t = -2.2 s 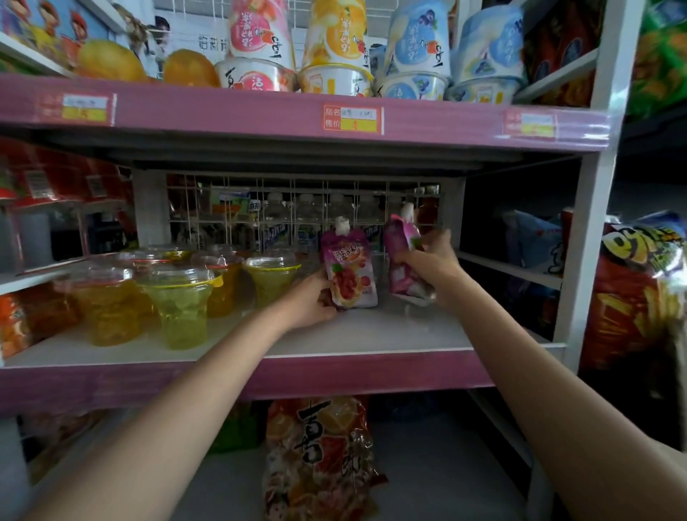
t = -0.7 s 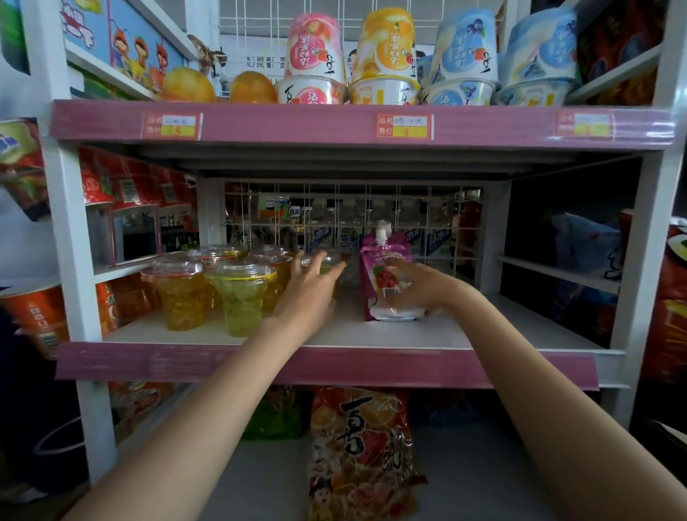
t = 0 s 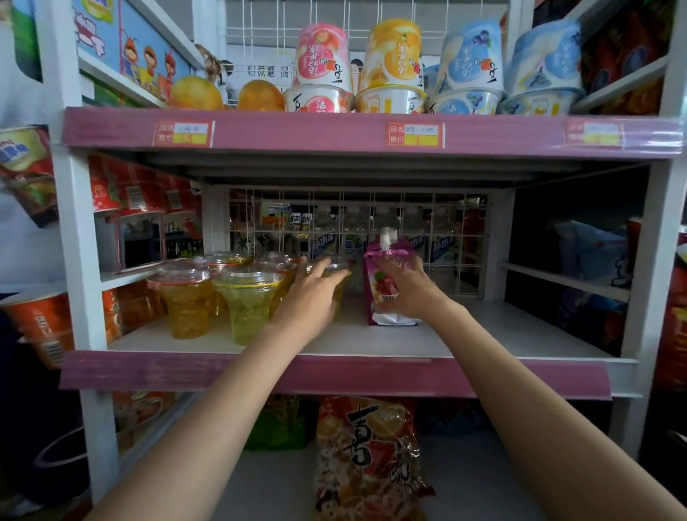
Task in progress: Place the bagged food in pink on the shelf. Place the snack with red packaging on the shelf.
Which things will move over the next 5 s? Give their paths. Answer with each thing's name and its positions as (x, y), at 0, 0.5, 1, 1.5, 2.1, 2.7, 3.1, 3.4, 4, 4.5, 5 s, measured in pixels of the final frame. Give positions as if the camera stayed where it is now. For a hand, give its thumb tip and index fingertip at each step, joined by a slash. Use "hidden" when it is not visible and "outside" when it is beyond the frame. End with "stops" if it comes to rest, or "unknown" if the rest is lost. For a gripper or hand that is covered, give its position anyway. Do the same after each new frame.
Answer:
red snack bag: (368, 459) (368, 459) (368, 459) (362, 462) (366, 451) (370, 434) (374, 450) (369, 443) (365, 451) (378, 446) (377, 435)
left hand: (324, 296)/(347, 260) (336, 292)/(352, 254) (341, 469)/(351, 425) outside/(335, 421) (363, 509)/(332, 409) (368, 486)/(339, 401) (349, 491)/(365, 415) (351, 493)/(356, 409) (363, 510)/(392, 429) (355, 512)/(366, 416) (365, 496)/(364, 401)
right hand: (373, 310)/(375, 258) (380, 303)/(403, 256) (404, 458)/(417, 417) (368, 510)/(405, 415) (363, 507)/(398, 401) (379, 477)/(407, 393) (380, 506)/(403, 407) (408, 481)/(418, 434) (416, 479)/(409, 443) (399, 495)/(409, 408) (393, 500)/(397, 405)

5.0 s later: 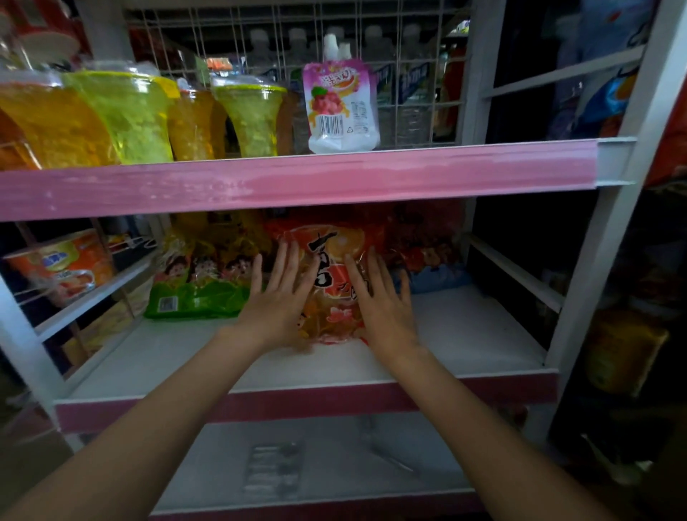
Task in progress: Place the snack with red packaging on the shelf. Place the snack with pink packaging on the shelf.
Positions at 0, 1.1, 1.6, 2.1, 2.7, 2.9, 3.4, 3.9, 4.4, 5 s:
pink and blue snack bag: (425, 249) (440, 252) (430, 258) (454, 290) (489, 285) (471, 275) (447, 269) (426, 242) stops
left hand: (321, 342)/(313, 250) (342, 336)/(344, 253) (341, 335)/(342, 251) (406, 305)/(393, 254) (414, 229)/(415, 221) (405, 226)/(397, 222) (372, 330)/(358, 258) (364, 332)/(348, 246) stops
right hand: (353, 346)/(355, 257) (429, 283)/(440, 286) (454, 269)/(452, 268) (459, 311)/(473, 318) (483, 303)/(607, 237) (453, 293)/(541, 217) (426, 330)/(465, 258) (427, 268)/(445, 247) (397, 284)/(432, 232) (393, 291)/(403, 236)

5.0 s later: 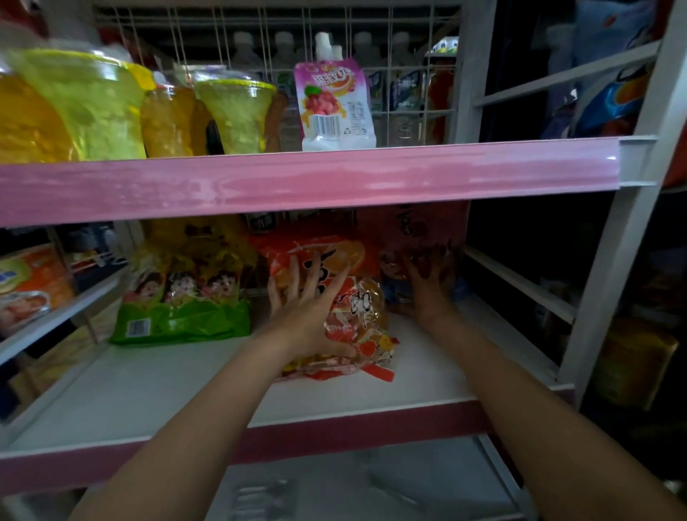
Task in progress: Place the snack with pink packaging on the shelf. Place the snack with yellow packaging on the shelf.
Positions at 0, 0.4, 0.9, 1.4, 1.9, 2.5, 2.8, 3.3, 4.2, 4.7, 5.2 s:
red snack bag: (327, 304) (319, 310) (322, 298) (337, 302) (337, 302) (337, 302) (337, 302) (337, 302) (313, 296) (320, 300) (337, 330)
yellow and green snack bag: (185, 284) (185, 284) (185, 284) (185, 284) (164, 281) (179, 273) (187, 273) (183, 274) (183, 274) (183, 274) hidden
left hand: (360, 354)/(347, 259) (303, 364)/(304, 289) (306, 338)/(300, 271) (208, 333)/(205, 276) (171, 345)/(188, 304) (178, 328)/(185, 315) (185, 330)/(196, 321) (180, 327)/(182, 281) (289, 349)/(264, 271) (297, 343)/(318, 310) (294, 302)/(353, 260)
right hand: (389, 305)/(397, 246) (353, 361)/(347, 277) (351, 349)/(350, 273) (275, 336)/(264, 290) (199, 298)/(198, 260) (232, 281)/(220, 243) (229, 283)/(234, 261) (269, 323)/(258, 280) (342, 340)/(321, 271) (337, 321)/(344, 281) (442, 343)/(438, 277)

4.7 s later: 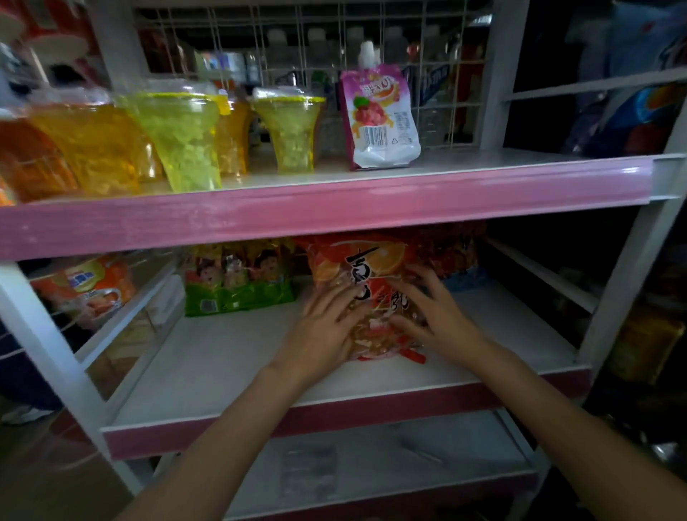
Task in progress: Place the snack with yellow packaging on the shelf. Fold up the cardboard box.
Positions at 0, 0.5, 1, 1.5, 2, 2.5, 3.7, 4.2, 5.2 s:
red snack bag: (364, 293) (380, 319) (380, 319) (380, 319) (380, 319) (380, 319) hidden hidden hidden
left hand: (348, 332)/(363, 302) (376, 309)/(415, 269) unknown
right hand: (385, 314)/(385, 276) (497, 340)/(485, 280) unknown

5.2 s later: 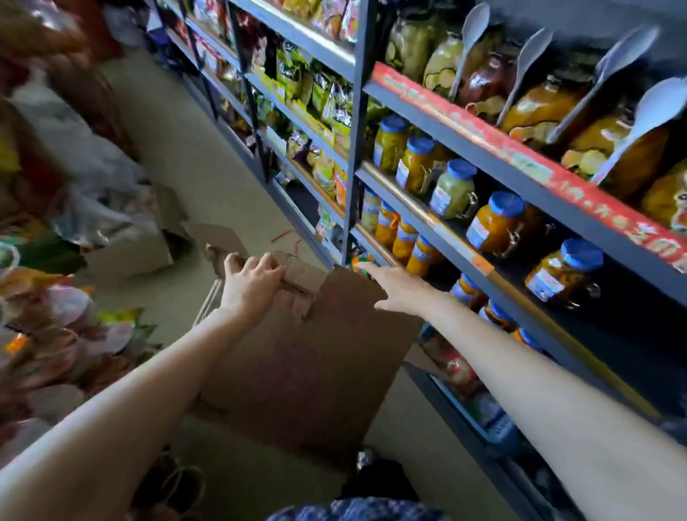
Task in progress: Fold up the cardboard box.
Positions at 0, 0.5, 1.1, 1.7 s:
brown cardboard box: (306, 349) (224, 207) (186, 134) (174, 107)
left hand: (280, 281)/(284, 275) (185, 157)/(190, 156) (159, 92)/(163, 89) (151, 79)/(154, 80)
right hand: (374, 302)/(355, 258) (269, 179)/(258, 153) (225, 111)/(210, 97) (188, 110)/(190, 101)

